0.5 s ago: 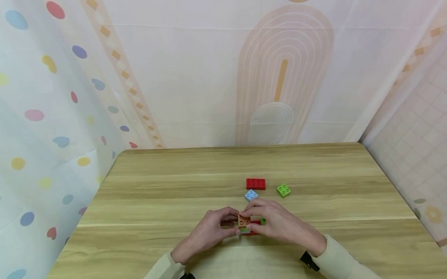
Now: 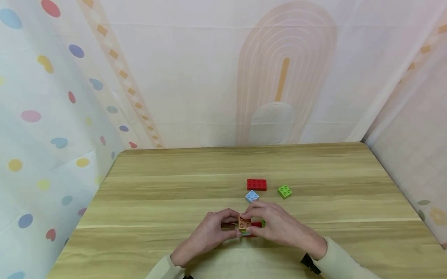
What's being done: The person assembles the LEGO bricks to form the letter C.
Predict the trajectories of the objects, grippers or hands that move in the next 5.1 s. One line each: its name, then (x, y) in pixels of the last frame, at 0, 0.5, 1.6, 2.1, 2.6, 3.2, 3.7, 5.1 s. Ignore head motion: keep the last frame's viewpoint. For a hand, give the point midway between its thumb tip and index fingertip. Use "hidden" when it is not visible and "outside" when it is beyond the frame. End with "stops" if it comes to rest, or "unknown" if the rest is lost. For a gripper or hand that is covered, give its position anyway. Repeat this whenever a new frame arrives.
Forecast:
right hand: (233, 224) (233, 223) (244, 201) stops

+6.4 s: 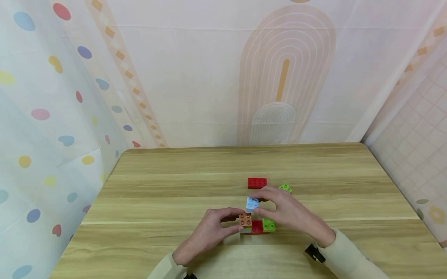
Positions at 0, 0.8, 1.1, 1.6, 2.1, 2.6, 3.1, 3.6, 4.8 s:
light blue square LEGO brick: (253, 204) (250, 210) (249, 211) (247, 214) stops
right hand: (241, 204) (238, 209) (237, 211) (236, 215) (233, 217) (233, 217) (233, 218) (233, 218) (239, 213)

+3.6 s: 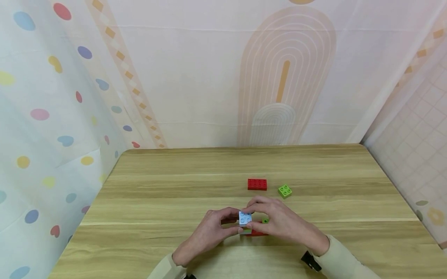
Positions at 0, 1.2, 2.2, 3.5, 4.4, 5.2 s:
right hand: (233, 219) (239, 214) (244, 188) (242, 184) (242, 186) (245, 188)

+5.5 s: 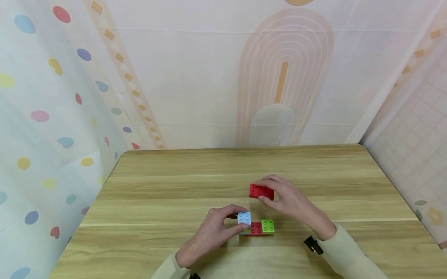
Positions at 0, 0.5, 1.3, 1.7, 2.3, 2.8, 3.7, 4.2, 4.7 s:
red rectangular LEGO brick: (261, 191) (263, 196) (261, 205) (261, 211) (258, 216) stops
right hand: (245, 190) (246, 195) (245, 204) (243, 210) (242, 215) (242, 215) (242, 213) (248, 208) (260, 195)

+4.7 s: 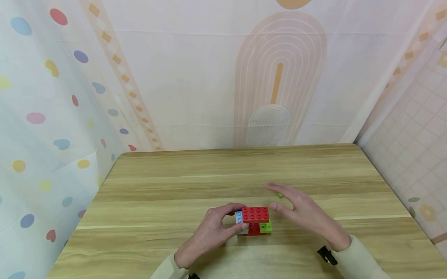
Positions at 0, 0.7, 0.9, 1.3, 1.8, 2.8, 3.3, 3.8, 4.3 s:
lime green square LEGO brick: (280, 195) (280, 195) (280, 195) (280, 195) (281, 191) (283, 191) (282, 194) (280, 200) (276, 208)
right hand: (257, 194) (263, 186) (264, 185) (265, 187) (266, 189) (270, 190) (269, 194) (266, 200) (264, 208)

